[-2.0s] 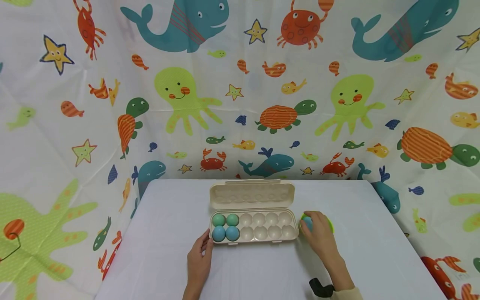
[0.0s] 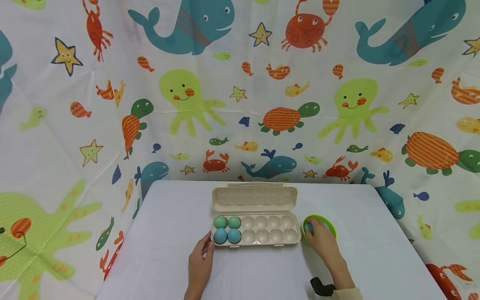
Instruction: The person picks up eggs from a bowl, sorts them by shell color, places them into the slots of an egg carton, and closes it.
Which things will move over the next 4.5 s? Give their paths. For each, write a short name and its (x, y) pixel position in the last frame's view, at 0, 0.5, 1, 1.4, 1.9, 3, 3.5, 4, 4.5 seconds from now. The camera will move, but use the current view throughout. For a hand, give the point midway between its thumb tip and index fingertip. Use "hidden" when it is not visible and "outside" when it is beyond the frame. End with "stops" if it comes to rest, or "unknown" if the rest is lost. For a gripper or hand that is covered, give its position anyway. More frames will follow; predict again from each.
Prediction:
blue egg: (309, 227) (310, 227) (310, 223) (308, 221) (293, 221) (255, 229) (249, 233) stops
right hand: (304, 227) (307, 225) (307, 222) (304, 220) (289, 219) (248, 230) (241, 233) (240, 235) (245, 231)

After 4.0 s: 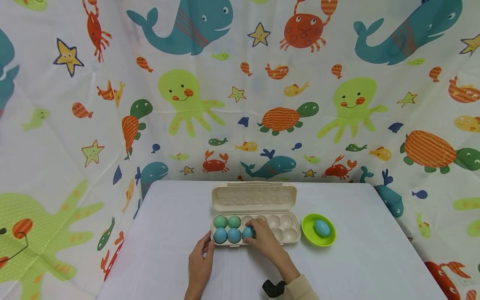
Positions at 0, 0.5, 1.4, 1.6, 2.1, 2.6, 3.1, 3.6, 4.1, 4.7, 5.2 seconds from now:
blue egg: (322, 227) (322, 227) (322, 227) (322, 227) (319, 227) (317, 226) (316, 225) (317, 226) (317, 226) (312, 221) (289, 221)
right hand: (240, 235) (245, 230) (273, 221) (283, 218) (305, 219) (310, 222) (312, 226) (314, 226) (313, 226) (308, 219) (283, 221)

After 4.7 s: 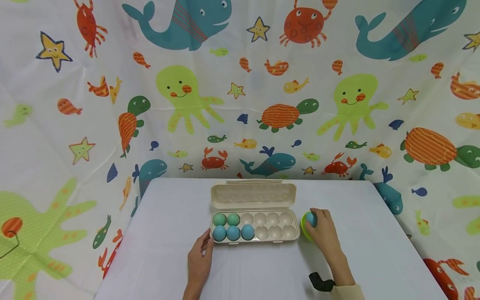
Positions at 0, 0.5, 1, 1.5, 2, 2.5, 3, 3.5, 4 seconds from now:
blue egg: (311, 219) (289, 219) (268, 227) (262, 232) stops
right hand: (307, 217) (282, 219) (261, 227) (255, 232) (255, 232) (258, 223) (268, 201) (274, 177) (271, 182)

